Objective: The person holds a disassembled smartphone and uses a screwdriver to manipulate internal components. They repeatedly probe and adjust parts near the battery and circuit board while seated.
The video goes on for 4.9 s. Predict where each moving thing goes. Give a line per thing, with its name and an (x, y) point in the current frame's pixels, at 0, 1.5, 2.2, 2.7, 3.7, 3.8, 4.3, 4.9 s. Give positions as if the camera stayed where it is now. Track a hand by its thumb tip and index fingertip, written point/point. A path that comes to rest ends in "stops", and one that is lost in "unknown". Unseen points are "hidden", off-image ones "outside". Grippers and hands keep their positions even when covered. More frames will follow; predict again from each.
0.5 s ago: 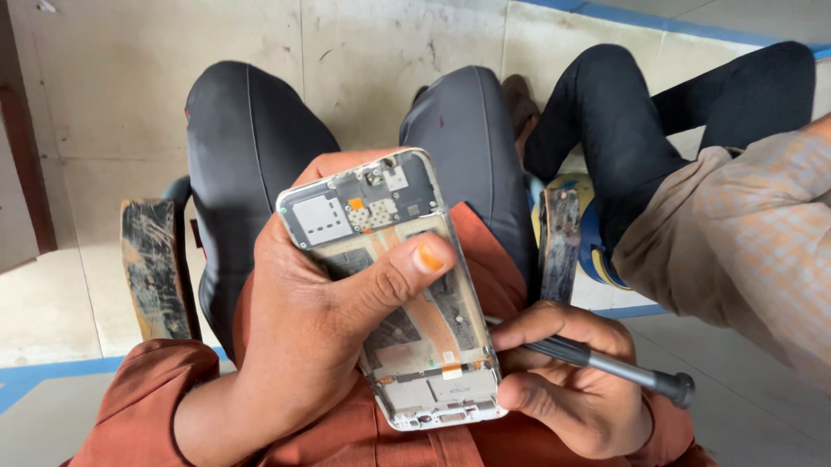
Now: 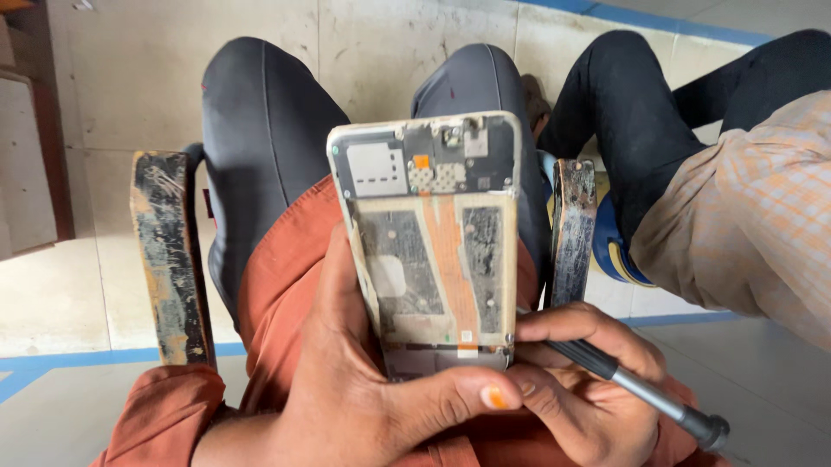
disassembled smartphone: (432, 257) (454, 302) (457, 298) (466, 295) (472, 294) stops
black and silver precision screwdriver: (628, 379) (631, 418) (614, 441) (617, 441) (617, 446) (616, 447) (601, 436) (620, 449)
left hand: (507, 385)/(425, 212) (483, 387)/(455, 271) (483, 378)/(453, 258) (489, 373)/(460, 265) (492, 376)/(470, 273) stops
right hand: (510, 381)/(518, 339) (631, 375)/(610, 354) (581, 439)/(599, 409) (593, 440)/(605, 399) (591, 448)/(598, 394) (589, 443)/(607, 396) (581, 434)/(599, 382) (597, 433)/(603, 385)

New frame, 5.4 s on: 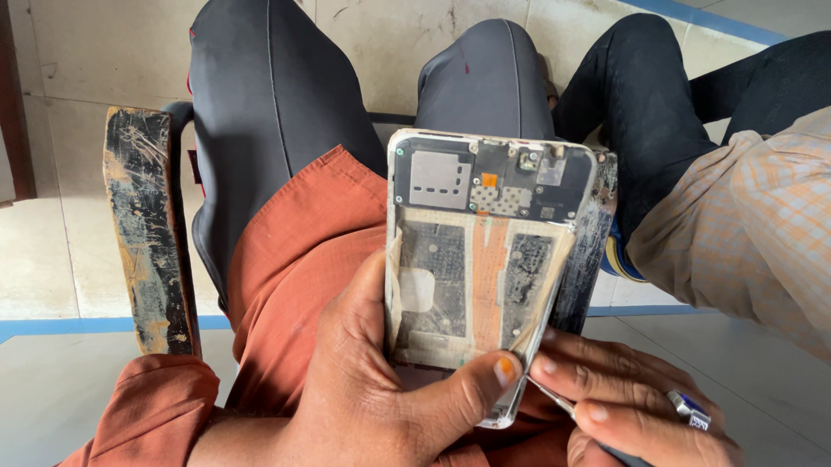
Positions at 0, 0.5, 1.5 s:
disassembled smartphone: (479, 278) (470, 262) (480, 264)
black and silver precision screwdriver: (615, 449) (583, 442) (638, 436)
left hand: (503, 368)/(480, 255) (506, 344)/(481, 243) (524, 363)/(495, 228)
right hand: (579, 422)/(603, 383) (530, 422)/(563, 375) (594, 426)/(601, 382)

